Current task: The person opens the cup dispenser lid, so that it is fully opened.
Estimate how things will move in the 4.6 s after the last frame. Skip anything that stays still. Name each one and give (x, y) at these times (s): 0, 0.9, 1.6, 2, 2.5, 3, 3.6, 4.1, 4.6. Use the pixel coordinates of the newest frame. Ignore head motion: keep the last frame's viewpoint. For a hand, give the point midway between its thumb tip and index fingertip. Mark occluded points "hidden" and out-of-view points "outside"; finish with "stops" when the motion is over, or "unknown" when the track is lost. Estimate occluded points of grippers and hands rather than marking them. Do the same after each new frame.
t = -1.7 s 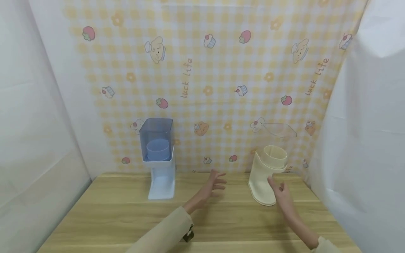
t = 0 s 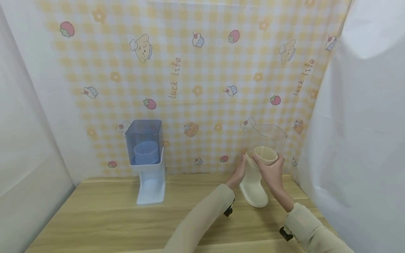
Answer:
cream cup dispenser stand: (256, 176) (251, 184) (239, 197) (231, 204) (214, 216) (211, 218) stops
clear rounded dispenser lid: (268, 144) (262, 151) (248, 163) (240, 171) (218, 185) stops
left hand: (246, 156) (237, 165) (223, 187) (215, 199) (201, 207) (201, 212) stops
right hand: (265, 154) (261, 163) (248, 175) (239, 182) (218, 196) (227, 178) (220, 174) stops

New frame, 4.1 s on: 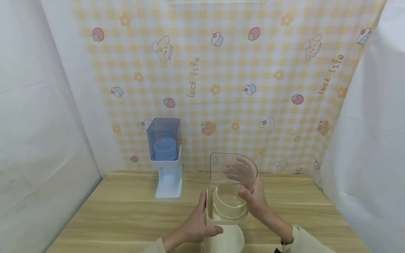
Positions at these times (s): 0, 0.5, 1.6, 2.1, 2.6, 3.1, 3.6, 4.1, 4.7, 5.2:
clear rounded dispenser lid: (232, 185) (232, 184) (232, 185) (232, 186) (232, 186) (233, 185) (235, 186) (235, 180) (270, 154) (298, 157)
right hand: (236, 172) (236, 170) (236, 171) (236, 171) (236, 171) (236, 171) (239, 172) (241, 168) (285, 141) (306, 149)

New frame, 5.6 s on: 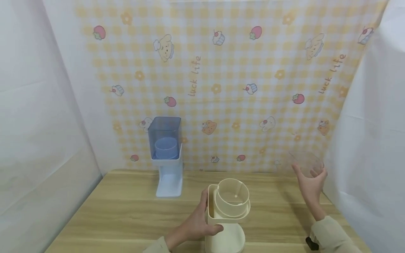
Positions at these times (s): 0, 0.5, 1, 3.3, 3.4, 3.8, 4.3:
cream cup dispenser stand: (228, 215) (228, 215) (227, 214) (228, 215) (227, 215) (227, 214) (236, 208)
clear rounded dispenser lid: (300, 170) (297, 177) (295, 180) stops
right hand: (311, 166) (304, 173) (301, 176) (237, 173) (240, 177) unknown

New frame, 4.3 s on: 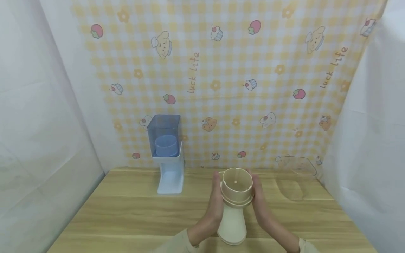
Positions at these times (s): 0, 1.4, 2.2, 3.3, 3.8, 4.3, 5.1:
cream cup dispenser stand: (235, 204) (262, 174) stops
left hand: (217, 173) (253, 147) (213, 162) (152, 183) (129, 157) (143, 143) (149, 147)
right hand: (250, 173) (273, 153) (288, 158) unknown

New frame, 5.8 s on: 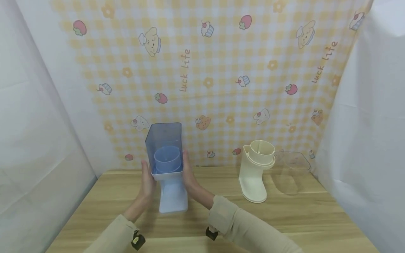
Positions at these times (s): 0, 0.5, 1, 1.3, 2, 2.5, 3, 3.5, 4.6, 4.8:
light blue cup dispenser stand: (170, 181) (175, 191) (180, 205) (179, 205) (182, 209) (184, 219) stops
translucent blue square lid: (165, 147) (169, 157) (174, 168) (174, 168) (177, 172) (177, 183) stops
left hand: (147, 157) (148, 171) (151, 187) (151, 180) unknown
right hand: (183, 151) (187, 152) (190, 160) (199, 156) (195, 162) (193, 166) (186, 168) stops

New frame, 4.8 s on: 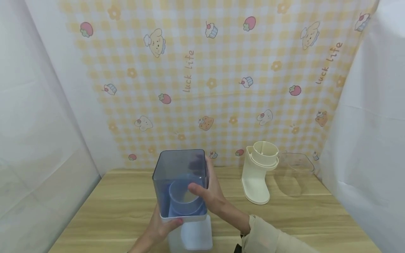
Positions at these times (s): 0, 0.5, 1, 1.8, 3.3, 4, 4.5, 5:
translucent blue square lid: (180, 182) (182, 182) (181, 182) (182, 184) (202, 153) (205, 162) (198, 171) (199, 172)
right hand: (191, 167) (191, 170) (192, 167) (193, 169) (218, 143) (214, 153) (206, 164) (205, 166)

